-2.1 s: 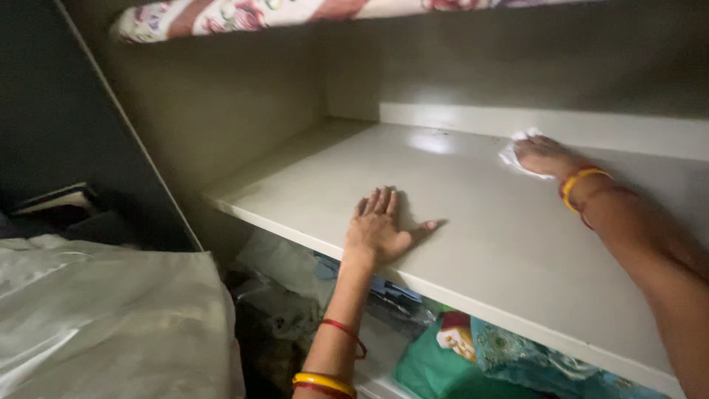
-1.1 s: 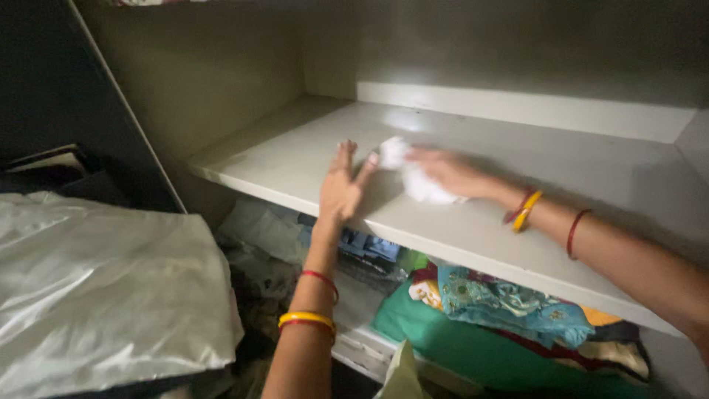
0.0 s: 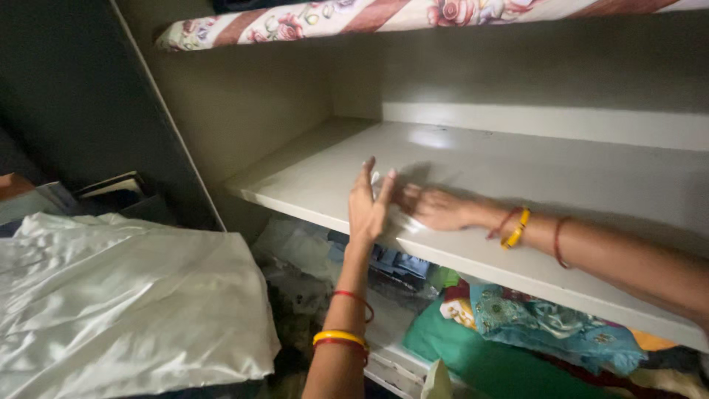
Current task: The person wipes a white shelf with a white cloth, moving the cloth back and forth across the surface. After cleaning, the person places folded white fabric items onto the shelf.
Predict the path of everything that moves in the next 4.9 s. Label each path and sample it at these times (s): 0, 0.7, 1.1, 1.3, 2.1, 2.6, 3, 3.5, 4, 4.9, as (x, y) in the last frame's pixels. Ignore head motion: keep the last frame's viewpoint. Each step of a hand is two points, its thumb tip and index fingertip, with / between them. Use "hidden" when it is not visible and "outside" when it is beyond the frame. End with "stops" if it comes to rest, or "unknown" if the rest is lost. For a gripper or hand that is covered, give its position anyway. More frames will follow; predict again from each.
small white wiping cloth: (397, 208) (454, 159) (316, 171) (299, 185) (289, 205) (223, 170) (224, 194) (355, 159) (444, 161) (438, 156)
left hand: (391, 169)/(366, 156) (347, 190)/(309, 172) (321, 183)/(295, 175) (286, 184)/(276, 181) (249, 200)/(237, 207) (200, 204)/(225, 211) (213, 201)/(223, 205) (324, 182)/(290, 168) (368, 191)/(335, 170) (365, 189)/(329, 164)
right hand: (408, 215)/(392, 197) (450, 158)/(451, 154) (328, 189)/(321, 173) (317, 217)/(304, 189) (322, 220)/(292, 203) (233, 188)/(222, 177) (252, 211)/(232, 204) (360, 177)/(354, 167) (449, 173)/(444, 165) (443, 165)/(438, 154)

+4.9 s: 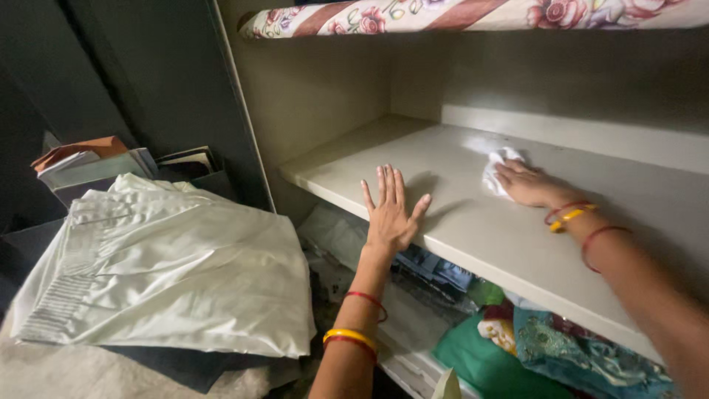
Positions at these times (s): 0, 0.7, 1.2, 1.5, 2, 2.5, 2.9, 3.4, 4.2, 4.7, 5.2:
small white wiping cloth: (500, 171) (396, 201) (460, 181) (558, 186) (455, 215) (500, 187) (553, 178) (569, 157) (547, 155) (554, 159) (543, 164)
left hand: (428, 198)/(393, 168) (366, 178)/(373, 175) (444, 207)/(408, 179) (449, 213)/(410, 182) (423, 196)/(410, 182) (428, 186)/(404, 167) (461, 210)/(420, 182) (548, 199)/(508, 171) (547, 204)/(507, 172) (541, 196)/(506, 168) (541, 194)/(504, 167)
right hand: (504, 181)/(500, 169) (397, 217)/(389, 201) (459, 187)/(455, 176) (553, 193)/(552, 183) (459, 240)/(453, 228) (509, 200)/(499, 174) (556, 190)/(543, 183) (568, 162)/(570, 149) (546, 157)/(546, 147) (564, 165)/(556, 157) (556, 172)/(550, 160)

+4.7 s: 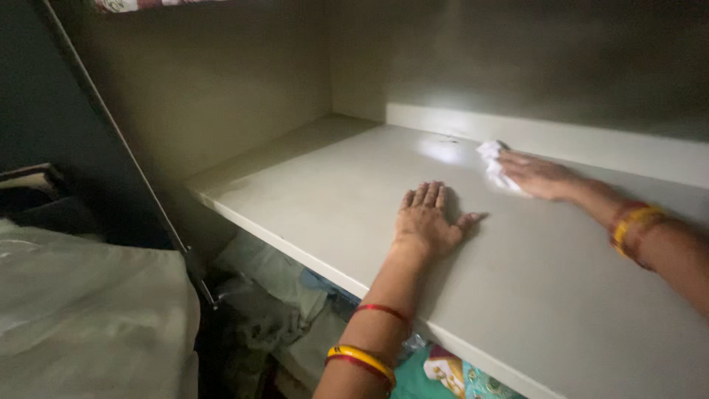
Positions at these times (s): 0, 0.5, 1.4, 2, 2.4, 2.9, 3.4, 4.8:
small white wiping cloth: (496, 166) (485, 172) (496, 158) (486, 166) (474, 179) (486, 150) (413, 147) (566, 160)
left hand: (479, 214)/(441, 180) (479, 211)/(440, 178) (475, 204)/(434, 176) (412, 195)/(385, 178) (389, 186)/(364, 165) (379, 185)/(358, 166) stops
right hand: (507, 174)/(499, 165) (499, 181)/(493, 168) (501, 167)/(494, 155) (496, 176)/(485, 162) (491, 191)/(481, 184) (492, 168)/(488, 163) (416, 161)/(412, 150) (573, 165)/(574, 159)

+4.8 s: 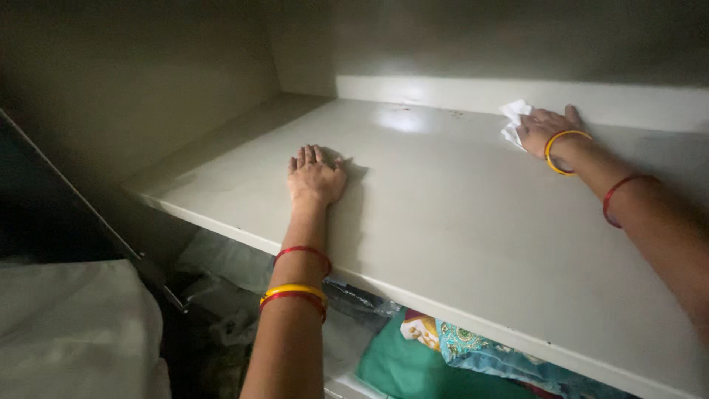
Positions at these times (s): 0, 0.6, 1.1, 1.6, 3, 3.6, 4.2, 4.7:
small white wiping cloth: (515, 123) (362, 211) (462, 154) (383, 153) (285, 247) (385, 154) (221, 226) (283, 219)
left hand: (337, 159)/(312, 143) (340, 160)/(316, 144) (334, 161)/(311, 144) (339, 155)/(318, 150) (258, 219)/(257, 197) (249, 249)/(197, 212) (192, 237)/(188, 210) (223, 241)/(175, 210)
right hand: (522, 127)/(523, 121) (383, 224)/(369, 205) (473, 171)/(463, 155) (392, 163)/(386, 158) (302, 257)/(290, 238) (378, 159)/(386, 145) (253, 247)/(225, 221) (279, 240)/(286, 214)

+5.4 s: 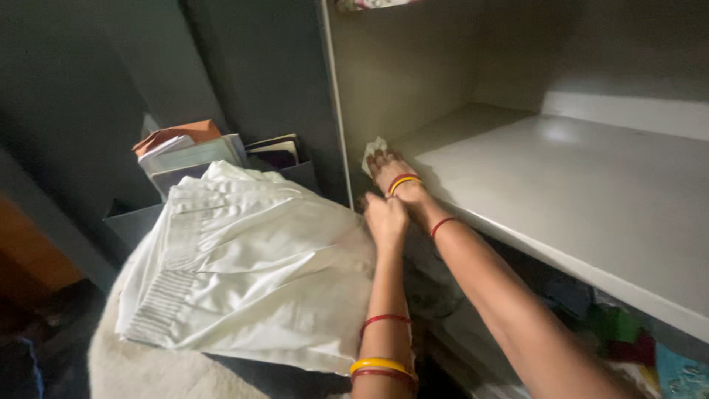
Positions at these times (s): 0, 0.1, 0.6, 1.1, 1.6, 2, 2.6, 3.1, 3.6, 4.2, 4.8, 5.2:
small white wiping cloth: (374, 153) (364, 155) (370, 196) (378, 208) (513, 245) (534, 257) (501, 240) (673, 212) (524, 193) (452, 268) (510, 354) (522, 355)
left hand: (389, 197)/(375, 197) (384, 192)/(361, 191) (403, 207)/(384, 204) (413, 216)/(388, 215) (481, 165)/(481, 143) (509, 214)/(505, 202) (482, 211)/(467, 191) (497, 220)/(458, 189) (489, 222)/(456, 192) (405, 200)/(404, 218) (399, 183)/(388, 200) (332, 139)/(313, 160)
right hand: (375, 173)/(369, 155) (368, 179)/(360, 162) (422, 244)/(416, 236) (425, 250)/(431, 258) (510, 196)/(503, 151) (546, 242)/(545, 221) (521, 234)/(521, 211) (555, 180)/(557, 159) (501, 195)/(496, 178) (441, 253)/(425, 232) (455, 285)/(454, 280) (331, 279)/(327, 242)

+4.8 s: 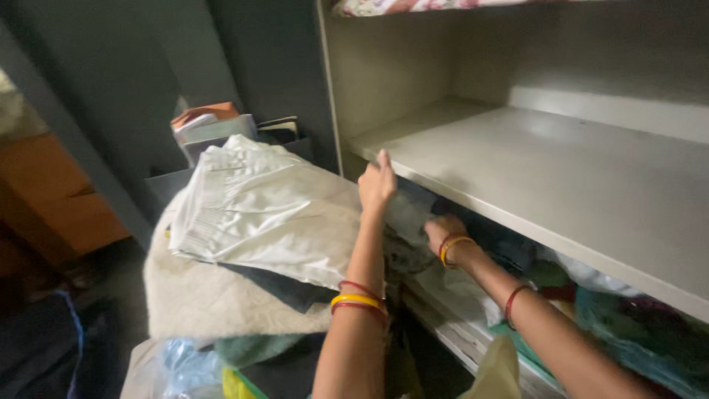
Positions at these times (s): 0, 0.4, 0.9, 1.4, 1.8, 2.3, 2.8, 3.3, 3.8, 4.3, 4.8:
folded white pants with elastic waistband: (271, 211) (271, 211) (250, 214) (256, 200) (280, 195) (297, 167) (379, 154) (469, 160) (469, 145) (464, 144) (467, 150)
left hand: (383, 153)/(376, 169) (329, 114)/(315, 131) (295, 108)/(283, 131) (302, 90)/(294, 119) (308, 62)/(306, 97) (341, 67)/(340, 89) (313, 89)/(311, 110) (395, 128)/(374, 143) (430, 174)/(421, 175) (426, 182)/(427, 171) (444, 188)/(419, 171)
right hand: (431, 238)/(431, 236) (328, 217)/(325, 191) (247, 280)/(245, 201) (265, 255)/(253, 210) (309, 210)/(309, 204) (341, 162)/(323, 167) (415, 104)/(388, 115) (515, 134)/(528, 140) (442, 192)/(445, 164) (437, 180)/(446, 156) (440, 196)/(454, 161)

